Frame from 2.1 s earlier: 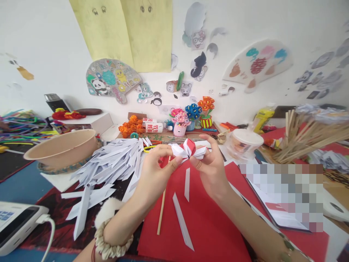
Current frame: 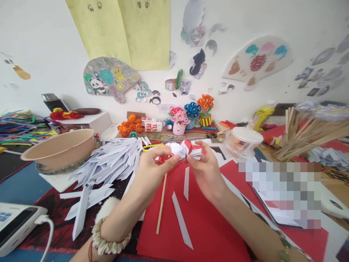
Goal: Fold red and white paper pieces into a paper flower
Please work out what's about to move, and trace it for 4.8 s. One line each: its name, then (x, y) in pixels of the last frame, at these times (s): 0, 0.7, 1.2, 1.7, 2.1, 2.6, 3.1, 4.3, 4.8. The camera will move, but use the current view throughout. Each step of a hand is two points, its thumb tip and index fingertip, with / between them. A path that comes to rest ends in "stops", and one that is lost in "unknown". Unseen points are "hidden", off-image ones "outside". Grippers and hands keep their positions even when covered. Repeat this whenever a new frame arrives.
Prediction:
left hand: (183, 155)/(181, 159) (184, 158)/(178, 165) (183, 157)/(180, 162) (183, 156)/(179, 163) (180, 152)/(174, 161) (180, 152)/(178, 160) (180, 153)/(178, 160) (179, 150)/(179, 157) (178, 152)/(177, 155)
right hand: (187, 155)/(196, 144) (184, 155)/(196, 144) (184, 155)/(192, 145) (184, 153)/(190, 142) (182, 154)/(182, 149) (180, 157)/(181, 150) (180, 157)/(183, 152) stops

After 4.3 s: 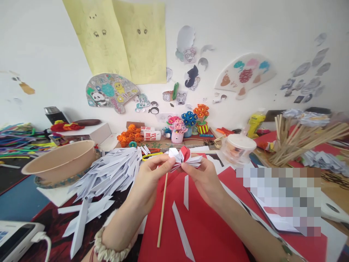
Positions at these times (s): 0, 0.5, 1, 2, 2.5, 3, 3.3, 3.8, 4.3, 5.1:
left hand: (177, 159)/(178, 165) (177, 161)/(176, 164) (170, 157)/(167, 157) (171, 167)/(178, 168) (176, 172)/(178, 168) (173, 172)/(181, 168) (175, 168)/(178, 169) (174, 168)/(179, 168) (175, 171)/(176, 177) (178, 174)/(181, 173)
right hand: (180, 165)/(180, 160) (180, 164)/(180, 163) (185, 159)/(186, 159) (184, 164)/(182, 159) (180, 165)/(180, 167) (179, 162)/(181, 167) (178, 163)/(180, 167) (180, 162)/(182, 166) (177, 166)/(181, 172) (178, 164)/(181, 170)

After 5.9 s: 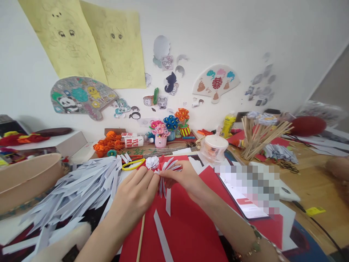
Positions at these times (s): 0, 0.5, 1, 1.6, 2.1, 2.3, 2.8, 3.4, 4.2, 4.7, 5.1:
red and white folded paper flower: (165, 171) (163, 167) (165, 162) (166, 163) (165, 163) (165, 163) (165, 163) (163, 164) (165, 175) (167, 180) (165, 178)
left hand: (156, 178)/(155, 186) (151, 177)/(154, 178) (157, 168)/(154, 172) (160, 171)/(158, 175) (159, 169)/(161, 173) (159, 169)/(162, 177) (160, 170)/(162, 174) (160, 170)/(160, 173) (157, 169)/(153, 176) (161, 181)/(159, 187) (162, 178)/(159, 189)
right hand: (157, 172)/(163, 176) (158, 170)/(161, 173) (162, 171)/(162, 166) (161, 174)/(163, 167) (160, 173)/(160, 166) (161, 171)/(160, 165) (161, 171)/(161, 165) (161, 171)/(157, 168) (164, 174)/(162, 175) (162, 183)/(167, 182) (162, 181)/(162, 180)

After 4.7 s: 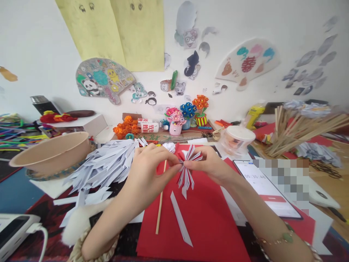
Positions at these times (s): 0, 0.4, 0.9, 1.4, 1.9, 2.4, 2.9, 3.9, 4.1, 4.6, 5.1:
red and white folded paper flower: (185, 164) (185, 163) (185, 163) (184, 166) (183, 167) (185, 164) (186, 163) (186, 166) (185, 158) (180, 157) (183, 153)
left hand: (179, 165)/(177, 171) (182, 163)/(178, 172) (183, 162)/(179, 177) (189, 165)/(181, 178) (183, 161)/(179, 176) (184, 159)/(183, 171) (186, 162)/(183, 171) (184, 163)/(181, 175) (177, 152)/(179, 156) (172, 148)/(170, 149) (180, 156)/(174, 145)
right hand: (181, 167)/(185, 167) (181, 165)/(180, 164) (183, 165)/(181, 164) (180, 168)/(182, 167) (179, 170)/(181, 169) (185, 167)/(182, 164) (185, 164)/(184, 166) (183, 166)/(185, 169) (189, 160)/(186, 162) (180, 167)/(176, 162) (180, 166)/(179, 159)

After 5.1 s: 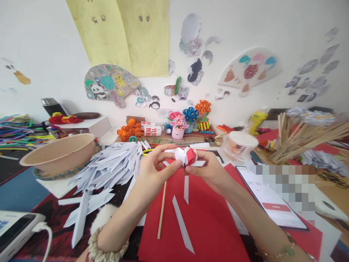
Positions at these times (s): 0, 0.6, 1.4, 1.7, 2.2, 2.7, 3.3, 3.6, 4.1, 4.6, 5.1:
left hand: (184, 159)/(177, 149) (183, 161)/(182, 153) (182, 157)/(180, 157) (178, 154)/(180, 161) (182, 160)/(181, 158) (180, 160)/(179, 163) (181, 162)/(180, 162) (176, 161)/(176, 164) (182, 164)/(177, 169) (183, 163)/(179, 168) (184, 165)/(180, 172)
right hand: (183, 170)/(182, 163) (188, 160)/(184, 144) (191, 151)/(186, 141) (181, 165)/(180, 163) (185, 161)/(185, 158) (182, 163)/(184, 162) (182, 165)/(184, 162) (180, 167)/(180, 162) (182, 165)/(186, 168) (183, 165)/(186, 170) (186, 165)/(187, 170)

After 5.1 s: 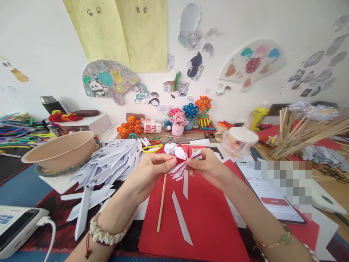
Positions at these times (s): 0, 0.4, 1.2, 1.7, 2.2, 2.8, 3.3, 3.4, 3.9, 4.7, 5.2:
red and white folded paper flower: (185, 159) (186, 155) (187, 152) (187, 153) (185, 156) (187, 155) (188, 152) (187, 153) (183, 160) (187, 162) (186, 159)
left hand: (182, 161)/(179, 168) (180, 155)/(177, 161) (174, 155)/(173, 154) (178, 158)/(174, 161) (178, 161)/(174, 163) (179, 157)/(177, 166) (179, 157)/(174, 162) (179, 157)/(172, 161) (179, 170)/(173, 170) (180, 166)/(177, 168) (177, 160)/(177, 162)
right hand: (184, 162)/(186, 166) (185, 158)/(184, 159) (181, 159)/(183, 153) (183, 160)/(184, 161) (183, 159)/(183, 162) (185, 162)/(187, 165) (183, 161)/(186, 159) (183, 161)/(185, 158) (182, 170)/(182, 168) (191, 168)/(186, 171) (184, 165)/(185, 166)

